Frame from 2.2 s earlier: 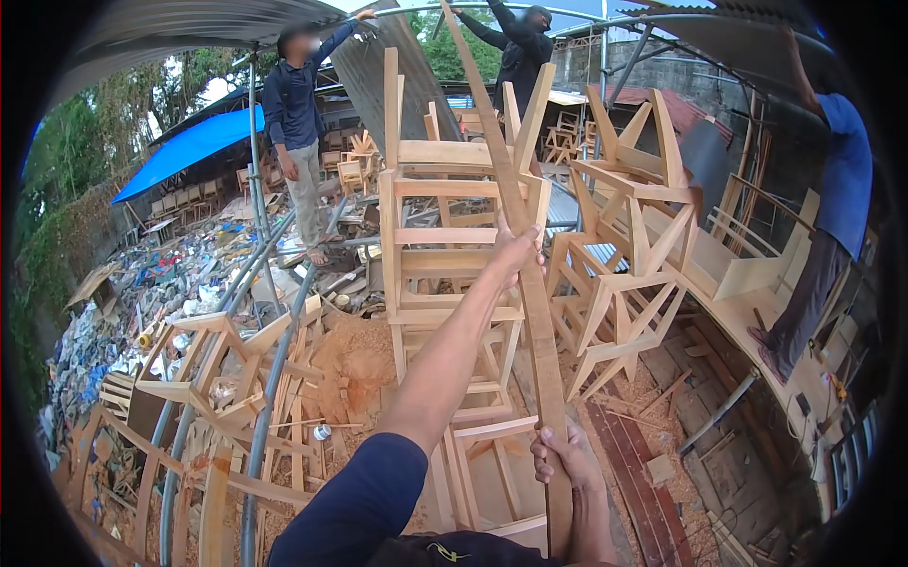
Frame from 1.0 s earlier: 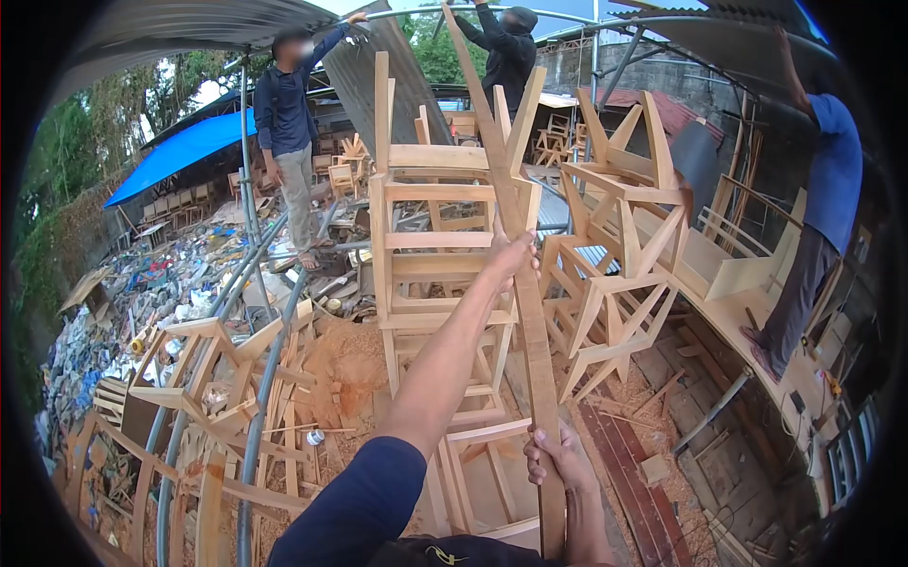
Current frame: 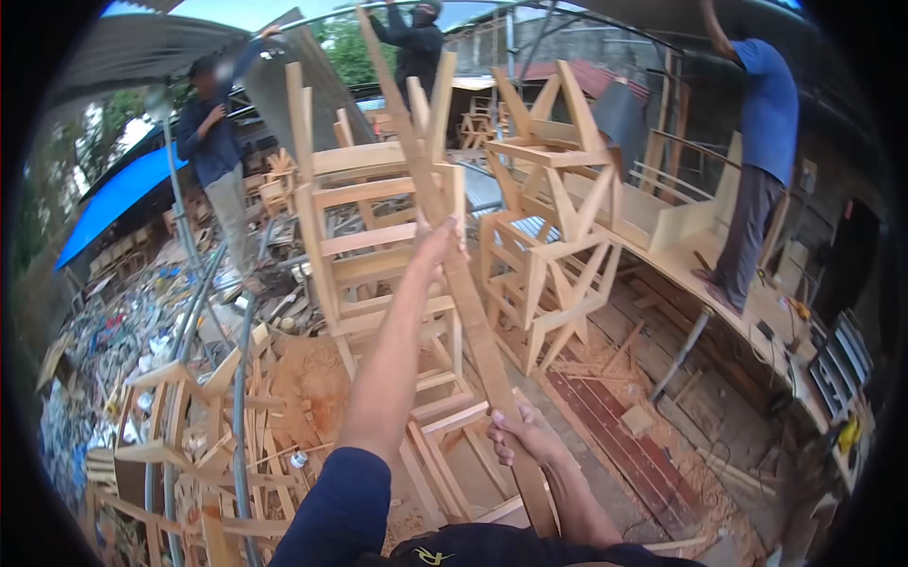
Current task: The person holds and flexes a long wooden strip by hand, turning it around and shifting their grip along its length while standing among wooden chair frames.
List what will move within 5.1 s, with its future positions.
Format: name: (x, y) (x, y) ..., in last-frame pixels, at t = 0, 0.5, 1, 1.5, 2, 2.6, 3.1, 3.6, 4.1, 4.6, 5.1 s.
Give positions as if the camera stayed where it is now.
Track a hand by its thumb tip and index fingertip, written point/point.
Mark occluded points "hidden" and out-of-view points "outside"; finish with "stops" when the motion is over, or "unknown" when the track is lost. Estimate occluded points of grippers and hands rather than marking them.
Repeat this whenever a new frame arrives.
left hand: (457, 216)/(432, 206) (459, 217)/(439, 204) (458, 216)/(443, 207) (468, 220)/(454, 215) (460, 224)/(438, 210) (458, 254)/(424, 243) (508, 318)/(486, 305) (503, 320)/(485, 310) stops
right hand: (494, 414)/(492, 413) (493, 414)/(492, 414) (496, 412)/(495, 416) (506, 418)/(504, 420) (500, 457)/(499, 452) (524, 488)/(526, 498) (538, 484)/(539, 495) stops

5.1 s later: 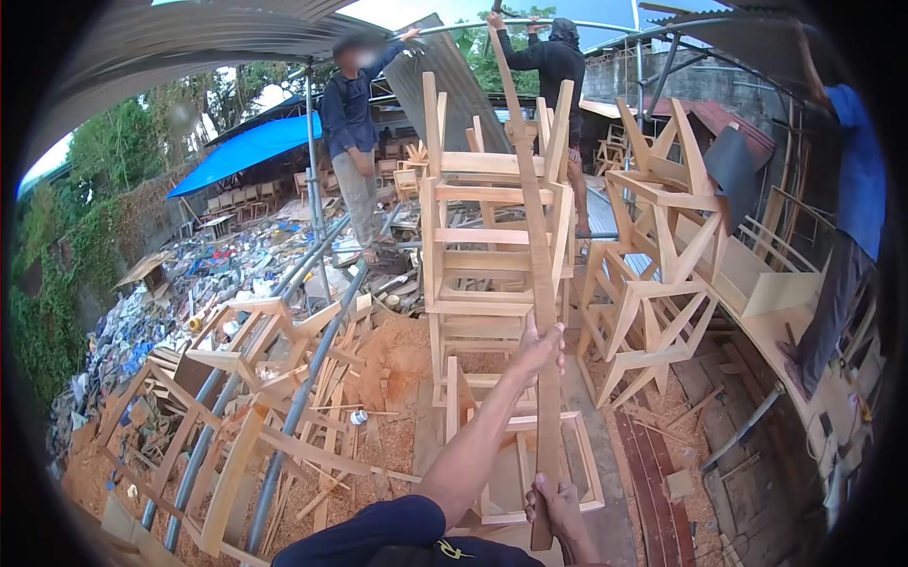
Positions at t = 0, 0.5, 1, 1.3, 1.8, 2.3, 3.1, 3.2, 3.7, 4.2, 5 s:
long wooden strip: (539, 248) (535, 237) (528, 242) (525, 243) (530, 250) (530, 248) (528, 238) stops
left hand: (564, 326)/(550, 310) (557, 325)/(543, 314) (553, 323)/(538, 308) (550, 324)/(537, 309) (552, 324)/(539, 310) (551, 324)/(539, 311) (550, 323)/(532, 302) (550, 325)/(530, 302) stops
right hand: (539, 476)/(536, 489) (530, 476)/(529, 487) (526, 477)/(524, 487) (523, 475)/(522, 488) (526, 476)/(524, 486) (523, 477)/(522, 486) (522, 476)/(519, 484) (523, 475)/(522, 492) stops

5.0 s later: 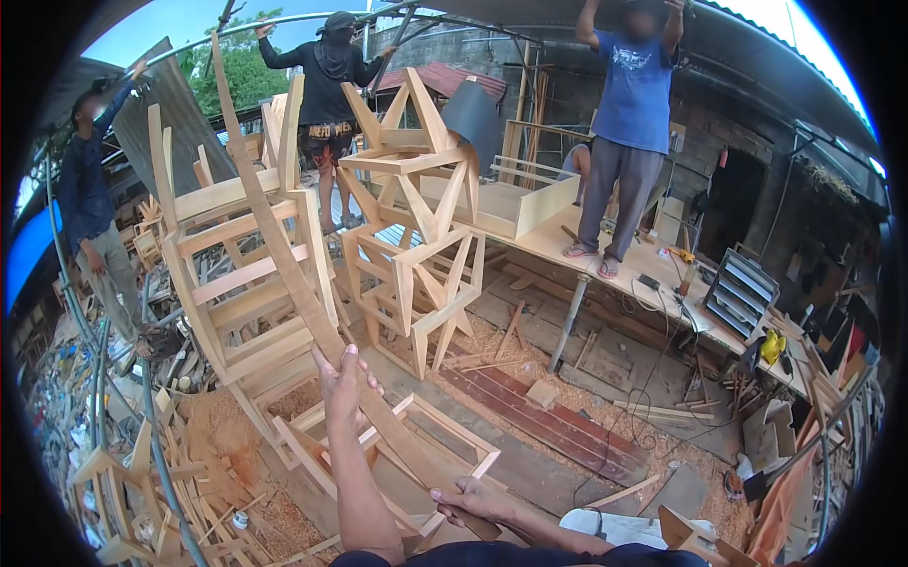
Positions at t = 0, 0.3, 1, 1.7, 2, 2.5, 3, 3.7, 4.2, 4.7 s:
long wooden strip: (287, 265) (289, 264) (292, 265) (295, 285) stops

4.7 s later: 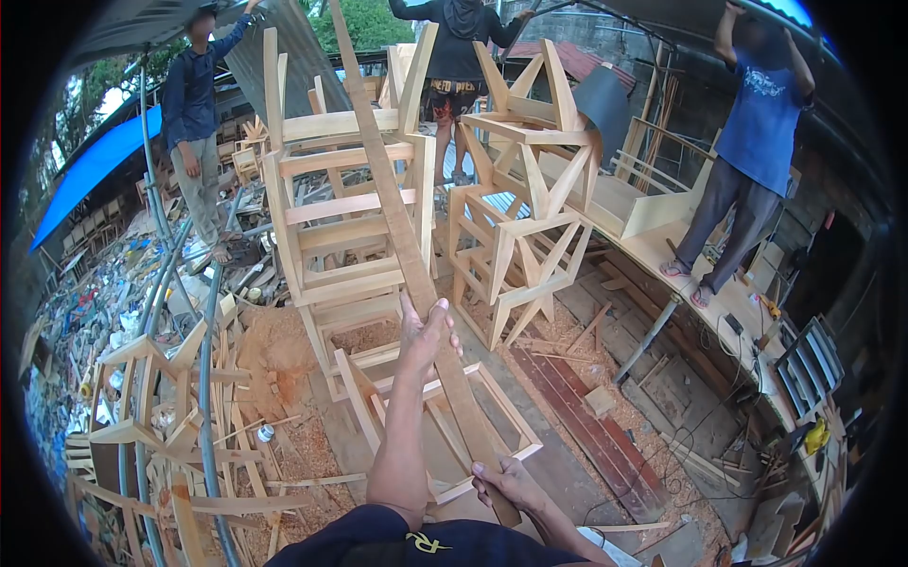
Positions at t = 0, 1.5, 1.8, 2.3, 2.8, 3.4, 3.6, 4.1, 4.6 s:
left hand: (447, 303)/(421, 285) (445, 302)/(421, 283) (448, 305)/(418, 280) (445, 302)/(422, 284) (441, 305)/(422, 284) (447, 328)/(421, 308) (451, 327)/(421, 305) (455, 321)/(441, 306) (455, 317)/(444, 297)
right hand: (473, 467)/(476, 476) (473, 464)/(478, 475) (474, 461)/(478, 472) (473, 461)/(476, 470) (470, 463)/(473, 472) (482, 485)/(482, 489) (495, 500)/(492, 509) (501, 496)/(501, 507) (483, 500)/(491, 499)

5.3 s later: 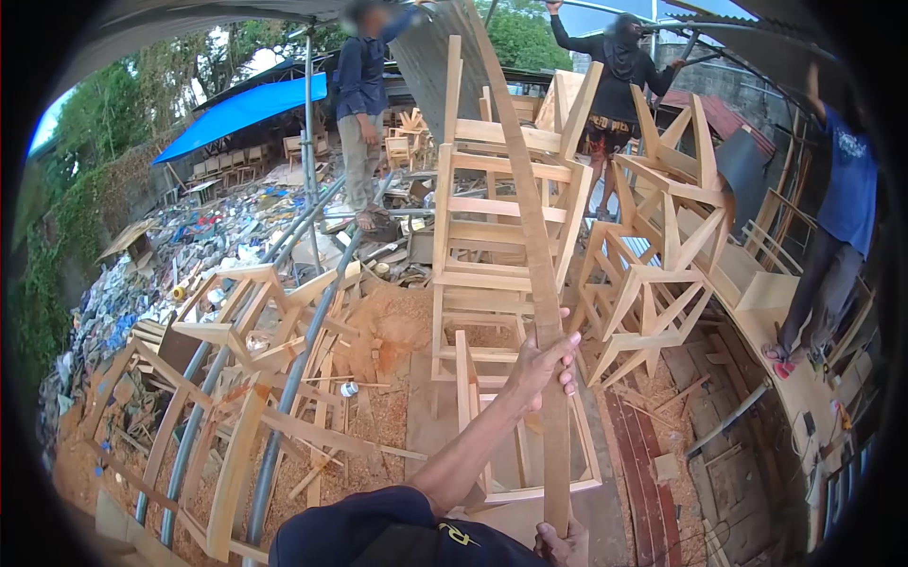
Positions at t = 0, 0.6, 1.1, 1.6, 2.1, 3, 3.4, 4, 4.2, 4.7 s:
long wooden strip: (535, 234) (532, 251) (533, 247) (552, 274) (508, 222) (478, 210) (479, 190) (485, 193) (483, 186) (480, 177)
left hand: (579, 338)/(566, 314) (582, 373)/(567, 343) (582, 356)/(565, 327) (597, 377)/(584, 350) (545, 268)/(540, 259) (498, 206)/(498, 204) (503, 241)/(510, 252) (511, 255)/(513, 272) (504, 233)/(506, 250) (499, 207)/(505, 223)
right hand: (537, 528)/(544, 535) (536, 558)/(542, 566) (532, 560)/outside outside (530, 455)/(529, 465) (487, 335)/(492, 345) (492, 339)/(498, 346) (501, 327)/(505, 331) (495, 302)/(499, 306) (492, 272)/(497, 277)

